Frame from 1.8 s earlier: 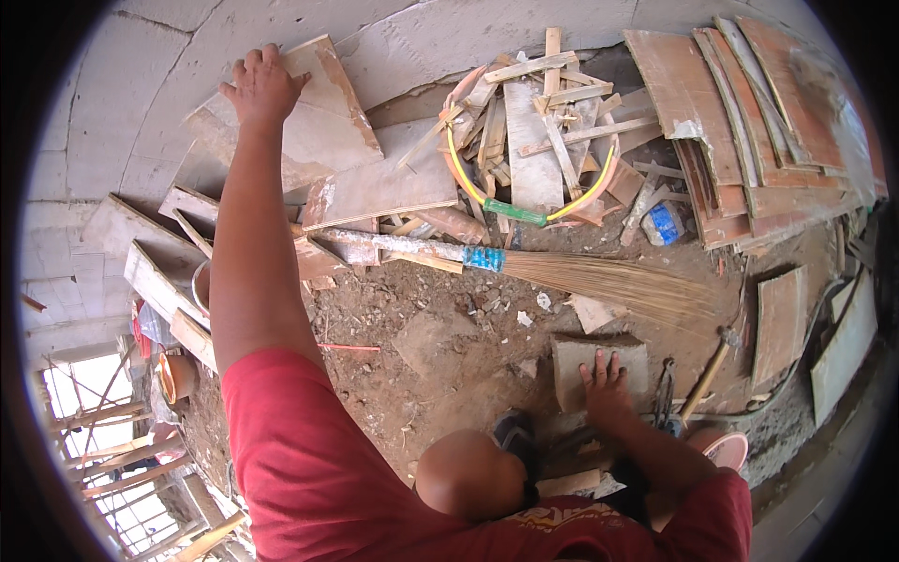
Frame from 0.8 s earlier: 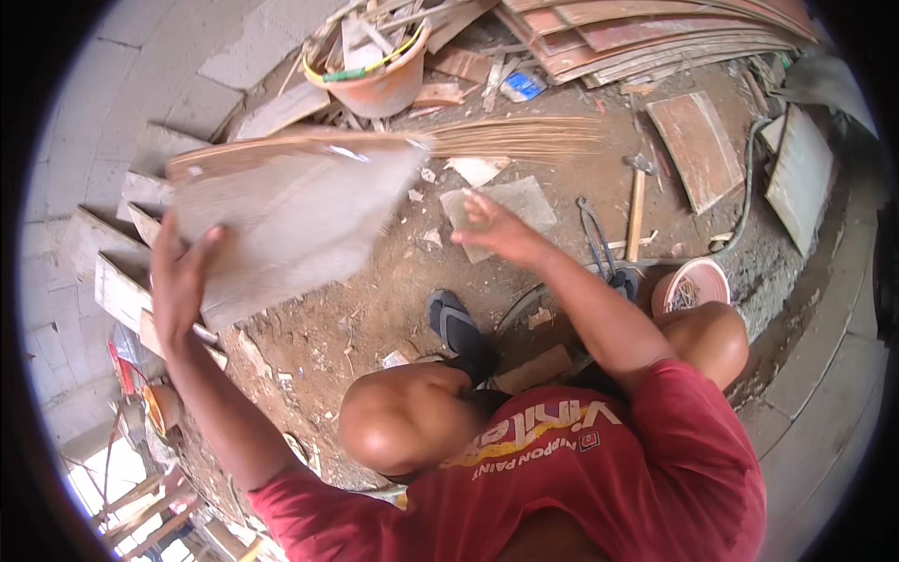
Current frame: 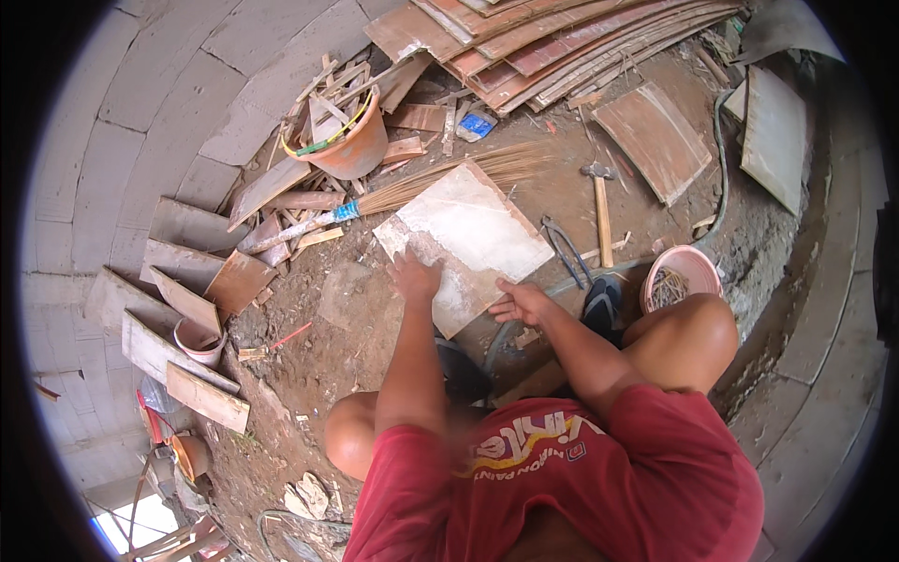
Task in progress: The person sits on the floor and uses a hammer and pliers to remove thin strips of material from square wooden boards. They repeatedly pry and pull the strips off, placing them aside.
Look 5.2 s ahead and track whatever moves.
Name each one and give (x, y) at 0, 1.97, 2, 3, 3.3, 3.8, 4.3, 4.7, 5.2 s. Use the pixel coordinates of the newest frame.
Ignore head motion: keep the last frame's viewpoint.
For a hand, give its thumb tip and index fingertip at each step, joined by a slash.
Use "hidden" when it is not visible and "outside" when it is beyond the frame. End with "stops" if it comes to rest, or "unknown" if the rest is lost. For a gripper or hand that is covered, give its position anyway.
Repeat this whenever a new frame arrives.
white-stained square plywood board: (464, 244) (457, 243) (457, 243) (463, 241) (461, 242) (469, 237) (477, 226) (481, 225) (415, 224)
wooden-handled hammer: (603, 214) (568, 207) (573, 201) (572, 173) (543, 204) (544, 185) (558, 204) (587, 227) (575, 213)
right hand: (496, 289)/(495, 297) (557, 226)/(561, 236) (561, 223)/(565, 233) (547, 216)/(554, 217) (539, 230)/(550, 233) (541, 226)/(554, 221) (551, 242)/(560, 248) (579, 250)/(585, 260) (565, 241)/(573, 247)

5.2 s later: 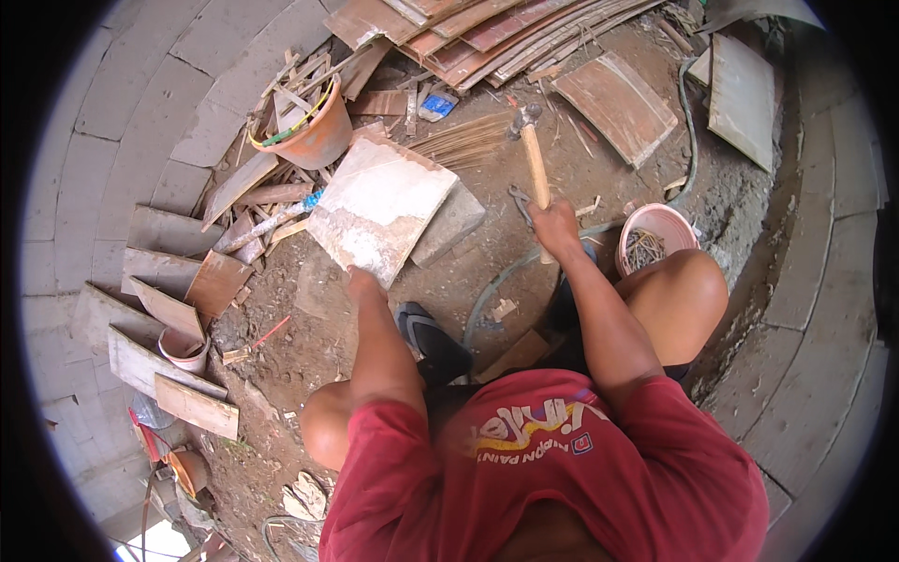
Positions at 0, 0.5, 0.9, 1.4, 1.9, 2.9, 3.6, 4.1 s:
white-stained square plywood board: (382, 207) (422, 216) (426, 216) (425, 225) (427, 218) (427, 207) (408, 218) (435, 208)
wooden-handled hammer: (537, 176) (526, 188) (523, 191) (516, 186) (519, 197) (547, 195) (559, 206) (559, 206)
left hand: (347, 264)/(366, 274) (376, 263)/(382, 284) (409, 249)/(376, 252) (456, 265)/(457, 230) (452, 260)/(456, 224) (405, 243)/(373, 250) (373, 271)/(387, 275) (379, 243)/(389, 259)
right hand: (530, 205)/(539, 212) (524, 215)/(536, 216) (523, 219)/(535, 222) (530, 219)/(537, 214) (535, 219)/(542, 212) (547, 220)/(555, 229) (502, 177)/(514, 165) (469, 194)/(494, 195)

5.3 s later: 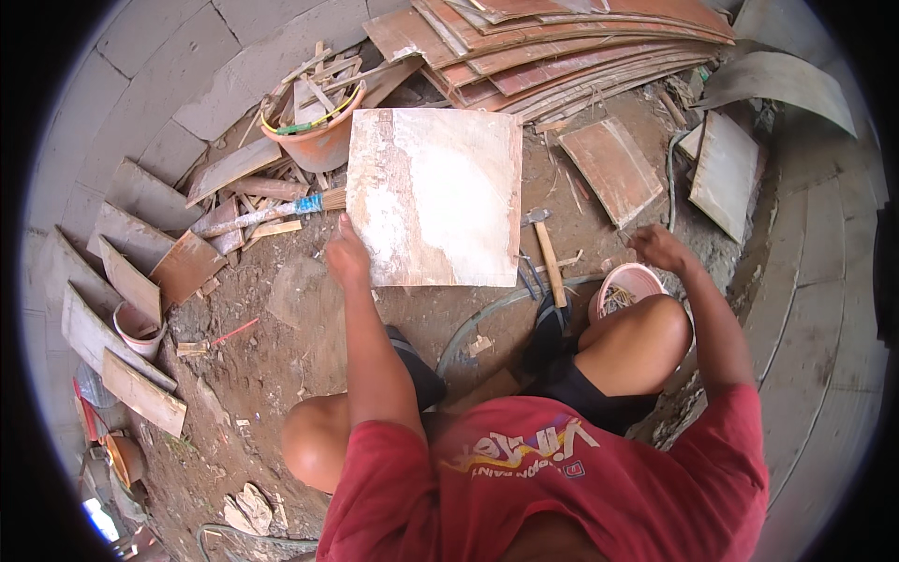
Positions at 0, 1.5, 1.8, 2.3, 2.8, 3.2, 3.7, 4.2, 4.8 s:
white-stained square plywood board: (434, 198) (408, 224) (409, 232) (410, 230) (412, 227) (415, 224) (423, 219) (433, 210) (449, 211)
wooden-handled hammer: (548, 256) (530, 254) (534, 247) (550, 224) (563, 209) (559, 217) (555, 227) (539, 255) (544, 273)
left hand: (347, 214)/(349, 230) (420, 260)/(427, 220) (435, 277)/(440, 238) (434, 275)/(445, 239) (439, 270)/(448, 236) (439, 273)/(447, 236) (447, 273)/(451, 234) (456, 275)/(459, 234) (435, 231)/(410, 216)
right hand: (633, 253)/(632, 255) (521, 252)/(523, 259) (527, 250)/(529, 255) (531, 253)/(536, 252) (537, 237)/(543, 241) (539, 242)/(542, 247) (527, 263)/(537, 263) (525, 280)/(537, 276) (532, 274)/(534, 279)

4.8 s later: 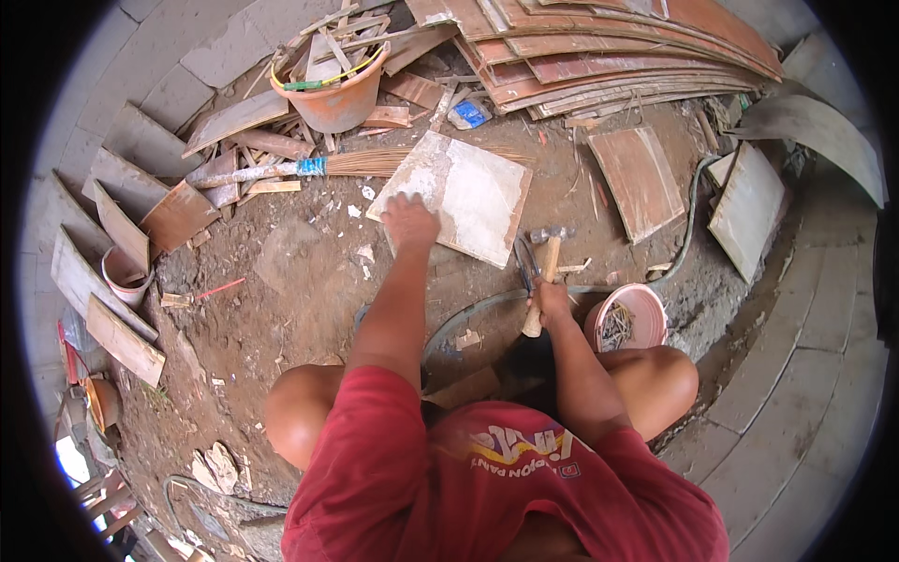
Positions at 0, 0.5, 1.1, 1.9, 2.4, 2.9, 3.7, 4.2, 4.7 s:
white-stained square plywood board: (457, 197) (464, 200) (338, 175) (399, 247) (404, 250) (402, 247) (397, 243) (393, 233) (393, 229)
wooden-handled hammer: (545, 277) (543, 284) (537, 286) (524, 268) (536, 247) (540, 246) (524, 264) (545, 239) (539, 256)
left hand: (438, 216)/(414, 196) (414, 203)/(395, 207) (249, 171)/(252, 182) (335, 256)/(317, 256) (470, 271)/(444, 219) unknown
right hand: (533, 276)/(533, 282) (530, 282)/(530, 287) (525, 284)/(527, 291) (513, 272)/(515, 280) (521, 268)/(525, 271) (510, 262)/(511, 270) (515, 279)/(519, 283) (523, 265)/(528, 265) (509, 270)/(508, 278)

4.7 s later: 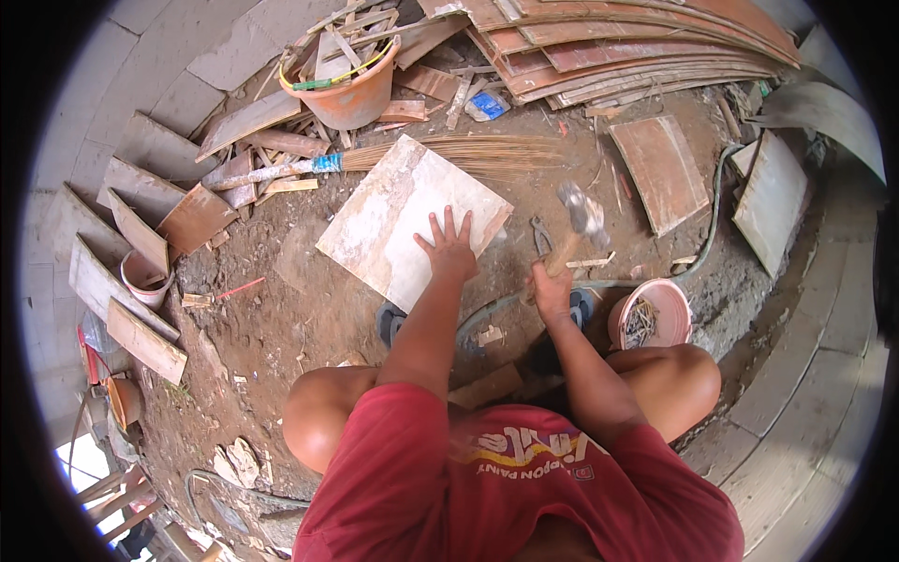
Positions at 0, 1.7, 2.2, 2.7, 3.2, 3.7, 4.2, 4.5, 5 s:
white-stained square plywood board: (414, 223) hidden (432, 218) (385, 172) (338, 170) (369, 222) (369, 223) (376, 222) (404, 230)
wooden-handled hammer: (563, 250) (562, 261) (572, 222) (580, 227) stops
dark metal pincer pliers: (542, 240) (542, 240) (542, 240) (546, 242) (552, 231) (529, 219) (482, 206) (489, 212) (569, 239)
right hand: (533, 265)/(532, 273) (529, 272)/(527, 281) (556, 242)/(562, 251) (538, 259)/(559, 248) (545, 247)/(549, 254) (537, 227)/(532, 220) (514, 223)/(505, 182) (525, 232)/(522, 187) (615, 243)/(599, 226)

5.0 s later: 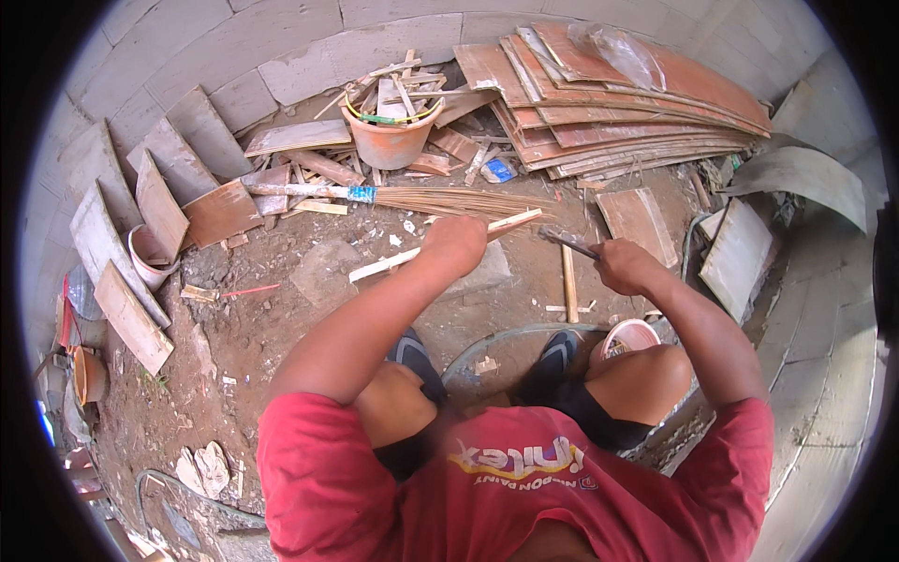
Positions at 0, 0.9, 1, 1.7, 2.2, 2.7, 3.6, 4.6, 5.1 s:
white-stained square plywood board: (445, 244) (443, 230) (444, 231) (428, 230) (423, 224) (446, 261) (439, 269) (439, 268) (441, 243)
dark metal pincer pliers: (576, 247) (544, 272) (547, 272) (512, 248) (490, 265) (610, 144) (587, 89) (565, 243) (581, 274)
left hand: (473, 236)/(472, 228) (459, 221)/(459, 212) (458, 222)/(459, 213) (445, 221)/(442, 209) (440, 223)/(435, 210) (455, 263)/(461, 252) (473, 276)/(473, 271) (483, 284)/(481, 282) (449, 241)/(456, 232)
right hand: (603, 263)/(591, 254) (543, 274)/(528, 255) (548, 270)/(529, 255) (501, 260)/(499, 278) (482, 282)/(483, 288) (629, 181)/(632, 184) (595, 104)/(612, 123) (585, 247)/(589, 245) (587, 285)/(578, 271)

